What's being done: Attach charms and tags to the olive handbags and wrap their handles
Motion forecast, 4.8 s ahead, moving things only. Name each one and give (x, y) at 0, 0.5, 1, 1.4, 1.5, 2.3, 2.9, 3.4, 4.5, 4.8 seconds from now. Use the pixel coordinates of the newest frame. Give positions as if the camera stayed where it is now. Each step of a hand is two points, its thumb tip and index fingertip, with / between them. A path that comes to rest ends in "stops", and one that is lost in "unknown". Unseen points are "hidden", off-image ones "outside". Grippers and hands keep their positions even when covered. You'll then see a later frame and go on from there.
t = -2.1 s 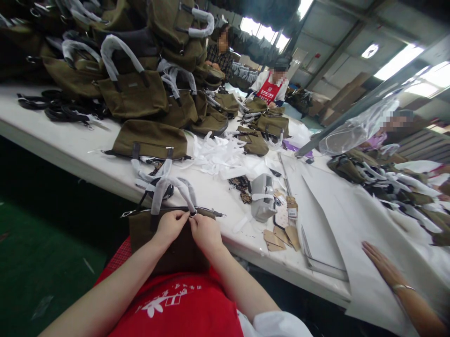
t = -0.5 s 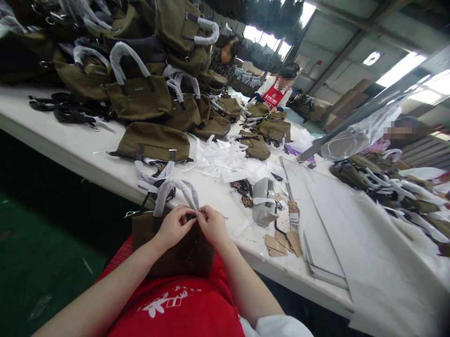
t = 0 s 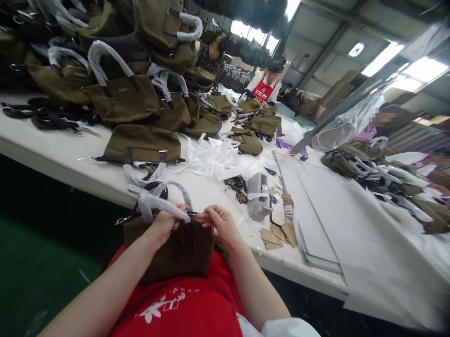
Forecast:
olive handbag with wrapped handles: (170, 245) (170, 249) (170, 248) (170, 248) (170, 248) (170, 248) (170, 247) (169, 247) (186, 218) (185, 219)
leopard-print bag charm: (193, 221) (195, 228) (196, 227) (196, 230) (196, 232) (196, 235) (197, 222) (190, 237) (206, 215) (206, 217)
left hand: (187, 207)/(189, 212) (194, 231)/(195, 231) (193, 221)/(196, 222) (197, 228)/(195, 237) (197, 230)/(195, 239) (195, 232)/(195, 240) (190, 213)/(193, 214) (185, 231)/(184, 226) (212, 206)/(208, 212) (211, 209)/(208, 214)
right hand: (209, 209)/(205, 214) (200, 229)/(197, 233) (201, 225)/(197, 230) (199, 229)/(198, 237) (199, 231)/(198, 238) (197, 234)/(200, 242) (204, 213)/(202, 220) (195, 233)/(196, 234) (236, 186)/(234, 184) (241, 174)/(243, 168)

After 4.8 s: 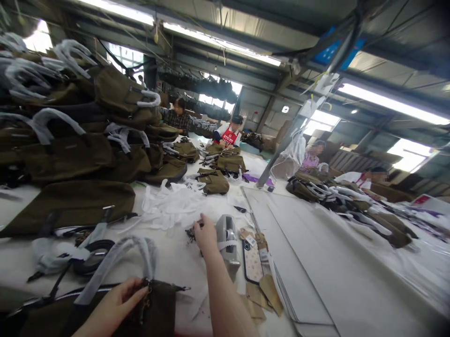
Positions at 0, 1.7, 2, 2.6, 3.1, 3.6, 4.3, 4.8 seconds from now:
olive handbag with wrapped handles: (112, 314) outside outside outside outside outside outside outside
leopard-print bag charm: (145, 301) (135, 321) (135, 321) outside (127, 323) outside outside outside
right hand: (197, 222)/(200, 214) outside outside outside/(115, 317) (135, 328)/(131, 313) (127, 322)/(129, 314) outside outside

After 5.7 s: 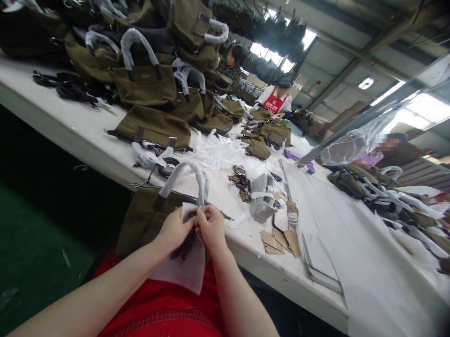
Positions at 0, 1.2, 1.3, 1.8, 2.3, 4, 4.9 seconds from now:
leopard-print bag charm: (188, 239) hidden hidden hidden (171, 251) hidden hidden
white foam wrapping sheet: (184, 257) (168, 258) (168, 261) (163, 268) (166, 259) (177, 250) (164, 260)
left hand: (198, 215)/(197, 211) (190, 218)/(194, 221) (192, 221)/(194, 222) (196, 224)/(198, 218) (198, 215)/(195, 228) (198, 220)/(195, 226) (193, 223)/(191, 230)
right hand: (197, 210)/(200, 215) (195, 211)/(197, 222) (195, 211)/(198, 223) (199, 208)/(199, 225) (201, 209)/(197, 224) (262, 222)/(258, 227) (192, 220)/(198, 234)

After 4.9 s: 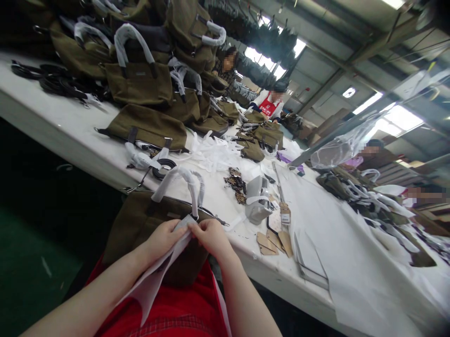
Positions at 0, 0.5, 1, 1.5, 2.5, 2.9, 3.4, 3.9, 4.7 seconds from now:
olive handbag with wrapped handles: (158, 236) (155, 237) (164, 228) (163, 230) (162, 235) (162, 233) (161, 233) (164, 235) (161, 236)
white foam wrapping sheet: (160, 267) (166, 261) (183, 241) (176, 244) (162, 249) (172, 236) (178, 232) (162, 243) (152, 249)
right hand: (190, 224)/(195, 238) (190, 224)/(193, 244) (268, 201)/(265, 201) (282, 194)/(278, 194) (171, 233)/(167, 253) (170, 232)/(166, 249) (178, 232)/(169, 252) (178, 223)/(171, 241) (173, 226)/(166, 241)

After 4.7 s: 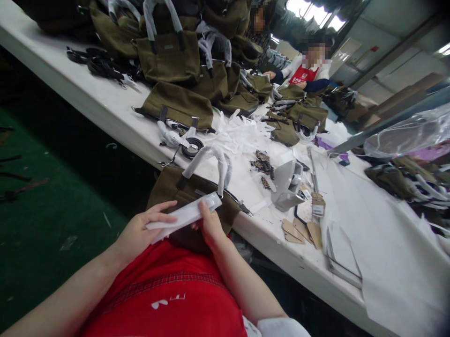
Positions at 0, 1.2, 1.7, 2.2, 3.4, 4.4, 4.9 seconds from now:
white foam wrapping sheet: (184, 217) hidden hidden (196, 218) (192, 217) (223, 218) (223, 218)
right hand: (202, 200)/(195, 213) (312, 191)/(307, 195) (306, 202)/(297, 205) (288, 209)/(284, 213) (187, 233)/(186, 241) (215, 222)/(210, 224) (281, 177)/(277, 177)

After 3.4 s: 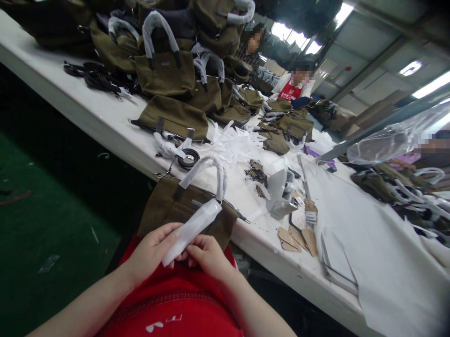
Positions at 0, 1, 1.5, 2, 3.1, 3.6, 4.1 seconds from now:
olive handbag with wrapped handles: (186, 217) (186, 217) (186, 217) (189, 220) (199, 202) hidden hidden
white foam wrapping sheet: (191, 231) (238, 232) stops
right hand: (184, 248)/(182, 256) (212, 234)/(207, 236) (275, 187)/(271, 186) (251, 212)/(247, 212) (259, 206)/(255, 204) (302, 229)/(297, 232) (299, 235)/(304, 235)

